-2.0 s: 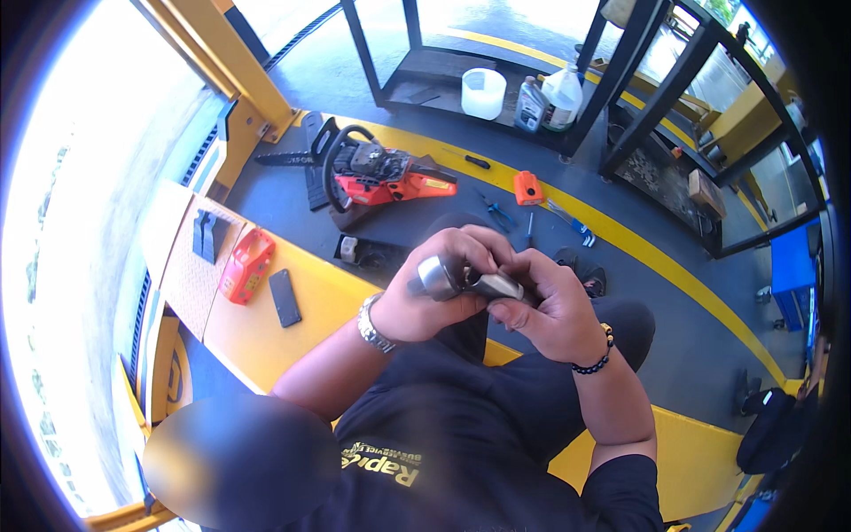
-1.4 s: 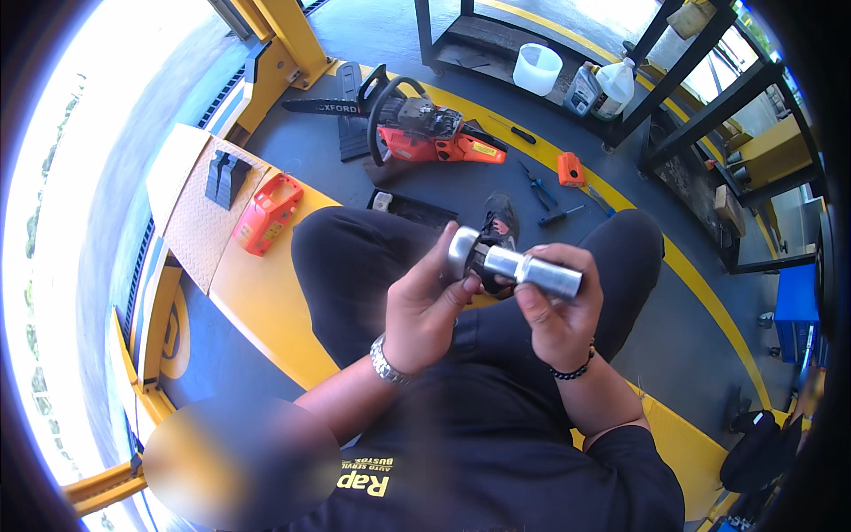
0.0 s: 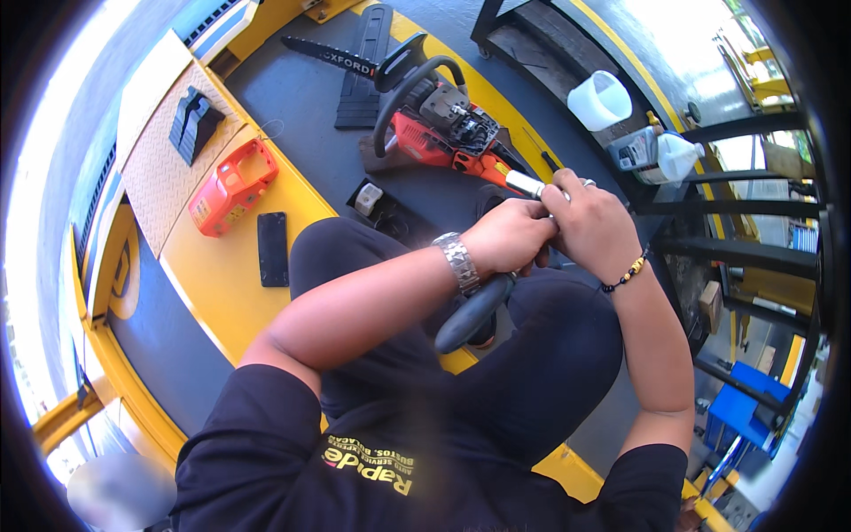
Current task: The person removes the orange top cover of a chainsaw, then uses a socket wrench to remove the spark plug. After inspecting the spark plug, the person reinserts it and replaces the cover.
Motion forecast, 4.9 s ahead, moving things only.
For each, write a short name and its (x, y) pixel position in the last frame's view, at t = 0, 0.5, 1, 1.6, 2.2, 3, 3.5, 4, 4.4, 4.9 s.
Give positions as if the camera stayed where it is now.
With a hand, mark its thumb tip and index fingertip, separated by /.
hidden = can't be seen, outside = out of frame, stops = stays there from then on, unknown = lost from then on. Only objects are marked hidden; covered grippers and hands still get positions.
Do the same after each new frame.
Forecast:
ratchet wrench with socket: (505, 275) (558, 132) (544, 135) (543, 133) (540, 132) (501, 90) (495, 89) (491, 86) (486, 80) (479, 85)
left hand: (558, 220)/(556, 236) (507, 142)/(508, 148) (499, 140)/(502, 142) (493, 134)/(505, 145) (499, 132)/(501, 132) (423, 95)/(403, 90) (423, 88)/(403, 106) (422, 92)/(401, 102) (416, 98)/(397, 122) (417, 97)/(402, 124)
right hand: (555, 218)/(555, 199) (524, 137)/(520, 154) (548, 127)/(541, 116) (529, 148)/(531, 118) (564, 103)/(549, 112) (512, 69)/(499, 91) (479, 86)/(488, 100) (492, 75)/(487, 79) (479, 44)/(485, 56) (468, 81)/(478, 76)

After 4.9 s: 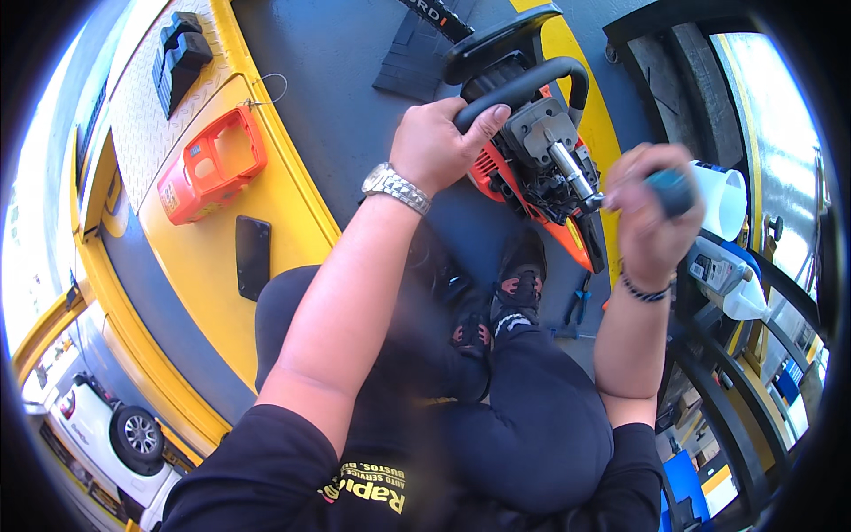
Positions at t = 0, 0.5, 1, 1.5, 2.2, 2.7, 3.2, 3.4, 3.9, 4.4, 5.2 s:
ratchet wrench with socket: (629, 197) (533, 235) (526, 230) (637, 213) (627, 185) (614, 207) stops
left hand: (510, 115)/(467, 134) (520, 135)/(527, 111) (523, 145)/(532, 143) (537, 147)/(542, 141) (501, 103)/(489, 72) (503, 108)/(486, 75) (507, 103)/(489, 76) stops
right hand: (618, 180)/(634, 170) (472, 272)/(473, 243) (506, 245)/(522, 233) (629, 214)/(631, 211) (626, 190)/(631, 192) (614, 212)/(618, 210) (560, 156)/(570, 163) (554, 163)/(564, 164) stops

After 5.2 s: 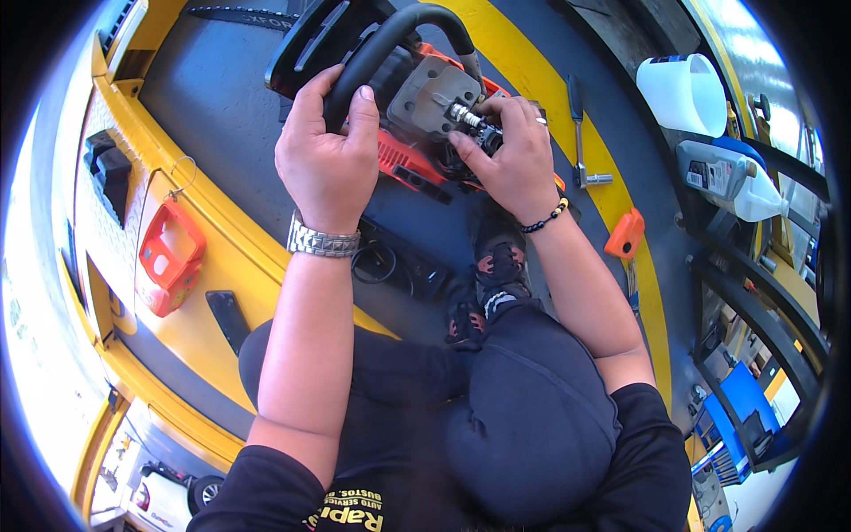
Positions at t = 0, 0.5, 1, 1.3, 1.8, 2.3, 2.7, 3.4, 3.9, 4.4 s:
spark plug: (465, 116) (464, 113) (468, 119) (477, 119) (619, 268) (628, 288) (611, 268) (601, 301) outside outside
left hand: (368, 89)/(341, 72) (369, 92)/(343, 73) (370, 88)/(342, 71) (370, 95)/(344, 72) (581, 283)/(597, 223) (589, 295)/(601, 251) (578, 258)/(585, 197) (538, 250)/(549, 236) (556, 459)/(571, 452) outside/(530, 524)
right hand: (465, 124)/(485, 124) (471, 125)/(486, 117) (470, 131)/(480, 113) (483, 132)/(491, 107) (581, 271)/(604, 229) (588, 292)/(621, 245) (575, 265)/(596, 221) (593, 290)/(583, 269) outside/(614, 513) outside

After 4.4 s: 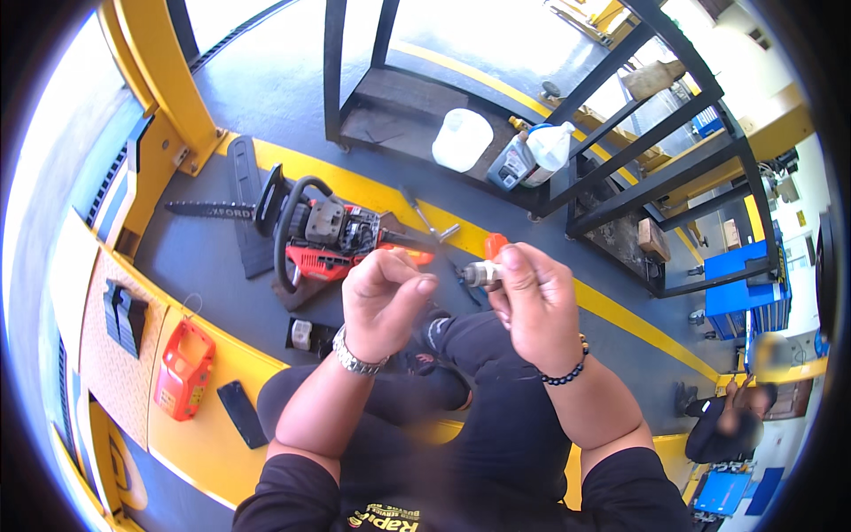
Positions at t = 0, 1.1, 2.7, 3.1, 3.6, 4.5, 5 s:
spark plug: (481, 274) (463, 393) (442, 310) (443, 293) (464, 268) (454, 306) (418, 298)
left hand: (429, 280)/(413, 287) (454, 419)/(437, 377) (397, 290)/(401, 290) (412, 294)/(413, 280) (444, 276)/(437, 286) (444, 322)/(459, 293) (391, 313)/(405, 285)
right hand: (508, 249)/(493, 287) (479, 405)/(454, 385) (452, 325)/(463, 306) (445, 307)/(457, 288) (464, 283)/(464, 273) (467, 300)/(447, 297) (431, 304)/(423, 289)

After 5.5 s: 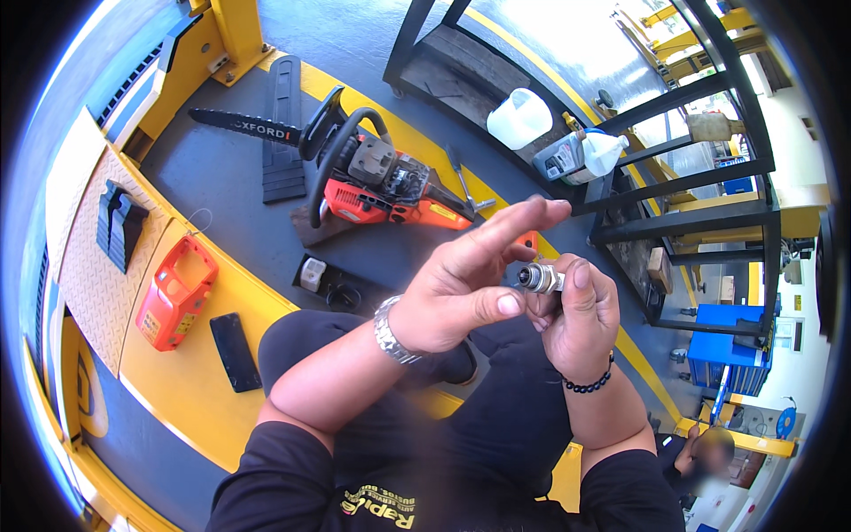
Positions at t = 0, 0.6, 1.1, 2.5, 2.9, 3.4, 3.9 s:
spark plug: (541, 279) (541, 265) (521, 256) (506, 254) (449, 251) (414, 274) (386, 293)
left hand: (513, 294)/(545, 220) (506, 269)/(512, 248) (477, 246)/(484, 232) (497, 255)/(498, 232) (450, 245)/(451, 240) (379, 265)/(371, 264) (377, 288)/(368, 286)
right hand: (584, 265)/(529, 281) (586, 250)/(546, 291) (559, 288)/(544, 266) (513, 261)/(519, 252) (486, 218)/(480, 225) (487, 237)/(484, 243) (429, 269)/(427, 271)

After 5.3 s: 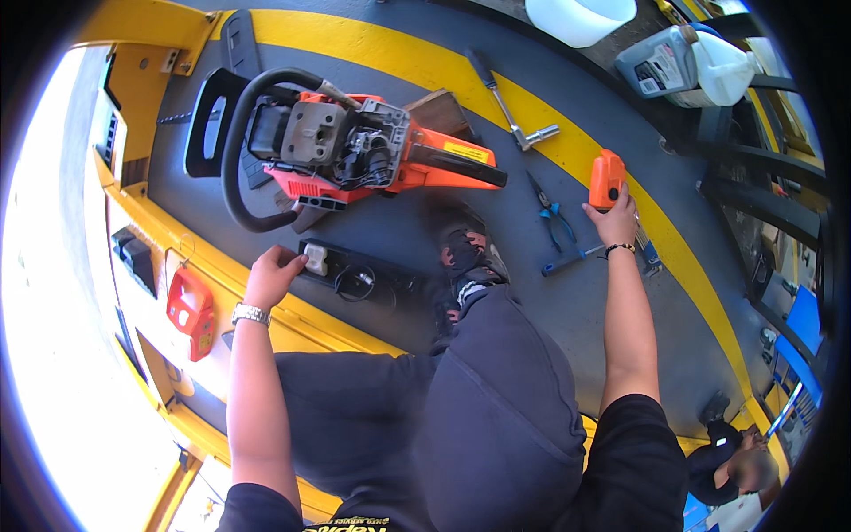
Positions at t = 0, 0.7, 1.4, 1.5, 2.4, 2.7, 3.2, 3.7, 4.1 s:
large orange chainsaw top cover: (190, 313) (193, 314) (188, 296) (268, 269) (544, 113) (507, 70) (511, 86) (500, 96) (456, 107)
left hand: (303, 259)/(292, 262) (204, 337)/(162, 295) (211, 335)/(144, 293) (270, 321)/(209, 257) (353, 213)/(330, 177) (353, 202)/(334, 175) (349, 191)/(332, 183) (358, 181)/(338, 175) (358, 179)/(351, 169)
right hand: (588, 207)/(625, 182) (618, 205)/(637, 190) (501, 247)/(516, 203) (457, 293)/(463, 229) (551, 179)/(599, 135) (517, 117)/(566, 87) (527, 132)/(569, 98) (527, 118)/(552, 89) (392, 165)/(368, 145)

